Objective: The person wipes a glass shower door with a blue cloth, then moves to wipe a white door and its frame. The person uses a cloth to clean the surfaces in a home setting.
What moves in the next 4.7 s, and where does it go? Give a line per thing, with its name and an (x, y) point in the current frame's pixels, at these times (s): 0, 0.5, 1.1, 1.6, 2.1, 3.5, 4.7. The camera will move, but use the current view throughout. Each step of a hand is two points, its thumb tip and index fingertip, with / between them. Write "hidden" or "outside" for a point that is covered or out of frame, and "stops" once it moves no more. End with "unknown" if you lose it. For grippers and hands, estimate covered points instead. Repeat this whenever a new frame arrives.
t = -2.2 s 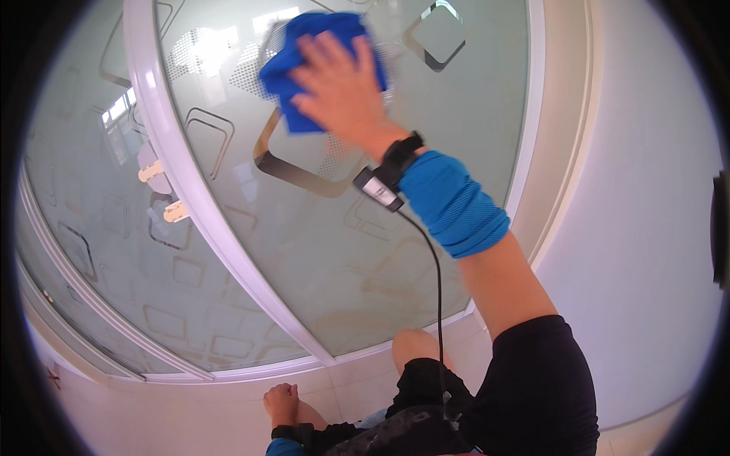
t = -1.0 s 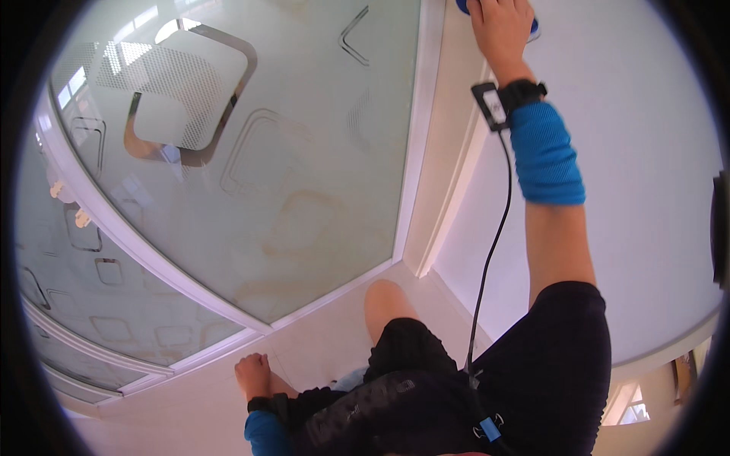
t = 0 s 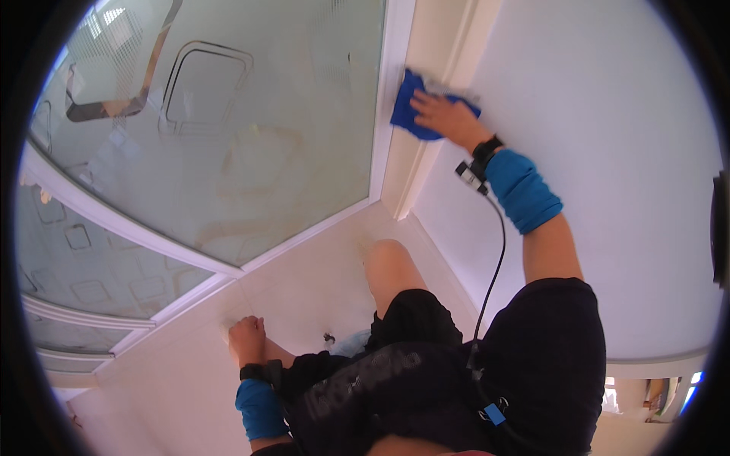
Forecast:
blue cloth with gray mesh rag: (429, 108) (438, 63) (441, 147) (413, 205) hidden (674, 327) hidden
left hand: (261, 315)/(256, 320) (254, 330)/(252, 334) (291, 382)/(288, 382) (286, 405)/(283, 404) (311, 411)/(306, 409) (475, 392)/(467, 396) (526, 424)/(521, 427)
right hand: (438, 116)/(425, 112) (444, 74)/(414, 39) (446, 164)/(431, 155) (438, 219)/(408, 205) unknown

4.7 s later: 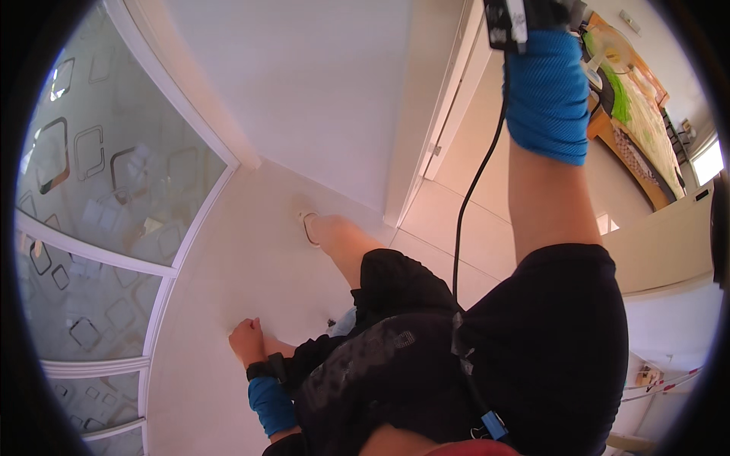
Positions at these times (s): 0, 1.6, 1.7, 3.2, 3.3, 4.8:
blue cloth with gray mesh rag: hidden outside outside hidden hidden (622, 172)
left hand: (256, 319)/(252, 326) (354, 353)/(348, 359) (355, 354)/(348, 360) (455, 358)/(445, 366) (458, 357)/(449, 365) (605, 250)/(608, 240)

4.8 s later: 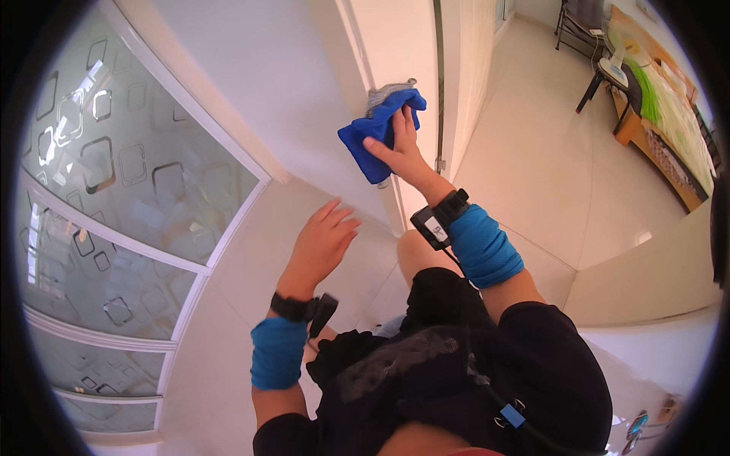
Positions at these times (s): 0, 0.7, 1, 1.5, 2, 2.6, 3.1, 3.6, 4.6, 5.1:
blue cloth with gray mesh rag: (382, 129) (393, 174) (401, 194) (416, 173) (470, 119) (471, 184) (525, 180) (667, 232) hidden hidden
left hand: (350, 234)/(355, 222) (396, 176)/(402, 146) (394, 201)/(404, 179) (411, 176)/(420, 167) (464, 129)/(472, 108) (464, 189)/(473, 173) (528, 175)/(523, 174) (663, 227)/(665, 232) (692, 319)/(707, 306) (606, 259)/(605, 250)
right hand: (367, 133)/(388, 96) (460, 238)/(459, 231) (473, 255)/(476, 254) (494, 209)/(496, 214) (549, 249)/(548, 257) (557, 239)/(555, 245) (592, 245)/(590, 248) (639, 284)/(640, 282) unknown

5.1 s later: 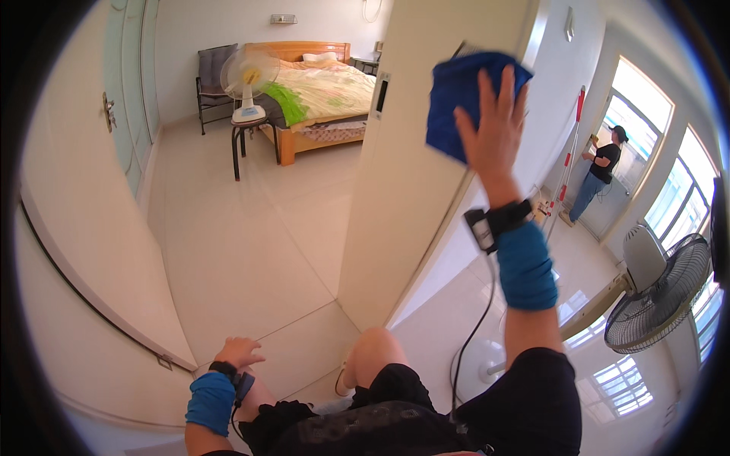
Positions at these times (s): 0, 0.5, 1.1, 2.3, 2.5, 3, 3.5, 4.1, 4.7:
blue cloth with gray mesh rag: (473, 103) (432, 170) (311, 297) (273, 140) (269, 188) (288, 254) (289, 258) (290, 262) (278, 166)
left hand: (266, 361)/(261, 349) (247, 346)/(236, 344) (227, 357)/(220, 355) (174, 312)/(168, 313) (162, 298)/(157, 300) (158, 297)/(153, 299) (154, 295)/(149, 297) (152, 308)/(146, 310) (148, 289)/(143, 293)
right hand: (464, 113)/(487, 76) (416, 134)/(417, 110) (316, 301)/(310, 290) (266, 148)/(261, 123) (269, 201)/(265, 179) (294, 267)/(286, 250) unknown

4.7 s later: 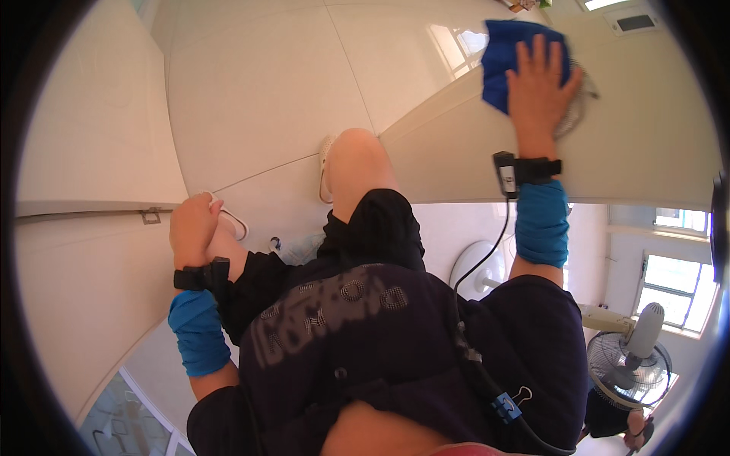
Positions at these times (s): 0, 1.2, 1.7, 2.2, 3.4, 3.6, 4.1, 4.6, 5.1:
blue cloth with gray mesh rag: (529, 71) (446, 126) (597, 62) (503, 94) (568, 85) (499, 125) (441, 153) (446, 155) hidden
left hand: (219, 200)/(208, 206) (230, 158)/(218, 165) (244, 119)/(232, 121) (224, 94)/(210, 99) (228, 79)/(215, 84) (227, 77)/(213, 84) (206, 83)/(193, 89) (182, 104)/(178, 104) (92, 154)/(82, 144)
right hand: (513, 72)/(523, 46) (444, 139)/(441, 116) (580, 58)/(593, 37) (491, 89)/(500, 80) (555, 80)/(567, 72) (488, 129)/(496, 111) (436, 150)/(432, 143) (450, 143)/(454, 141) unknown

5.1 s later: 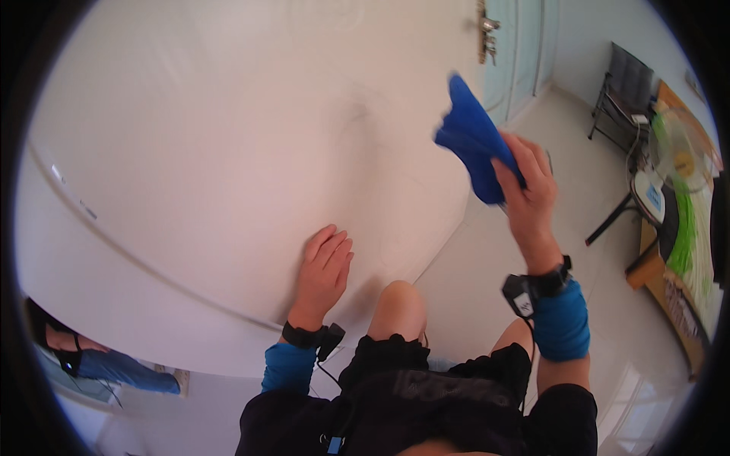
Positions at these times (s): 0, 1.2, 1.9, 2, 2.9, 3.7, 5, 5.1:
blue cloth with gray mesh rag: (481, 142) (204, 144) (113, 56) (122, 32) (115, 30) (326, 5) (146, 73) (152, 69)
left hand: (353, 256)/(354, 244) (195, 161)/(163, 128) (121, 50)/(110, 33) (129, 27)/(118, 16) unknown
right hand: (498, 172)/(502, 146) (400, 247)/(376, 219) (511, 272)/(511, 270) (516, 272)/(517, 270) (494, 319)/(501, 319) (527, 284)/(534, 283) (530, 255)/(535, 256) (527, 258)/(532, 258)

